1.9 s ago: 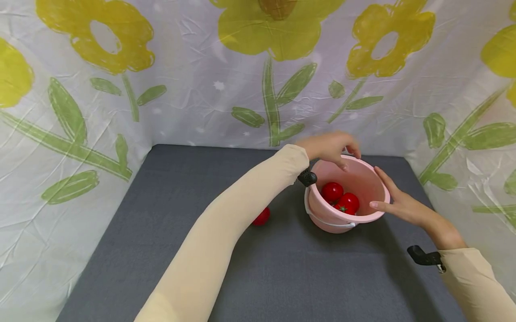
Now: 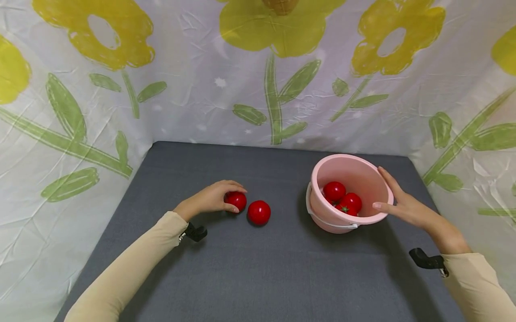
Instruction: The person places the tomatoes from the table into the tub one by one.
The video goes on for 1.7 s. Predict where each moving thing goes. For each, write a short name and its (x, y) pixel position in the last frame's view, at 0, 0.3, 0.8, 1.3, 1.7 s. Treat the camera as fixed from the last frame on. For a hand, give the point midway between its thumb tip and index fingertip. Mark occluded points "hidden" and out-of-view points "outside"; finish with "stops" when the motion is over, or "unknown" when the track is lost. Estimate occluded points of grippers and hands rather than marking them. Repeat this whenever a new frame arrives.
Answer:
red tomato: (235, 200) (235, 201) (237, 193) (245, 174) (262, 162)
left hand: (238, 201) (238, 203) (239, 195) (247, 177) (265, 166)

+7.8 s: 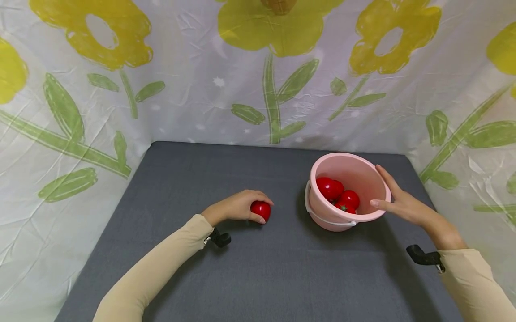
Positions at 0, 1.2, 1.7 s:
red tomato: (260, 211) (334, 158) (349, 164)
left hand: (265, 212) (338, 161) (355, 165)

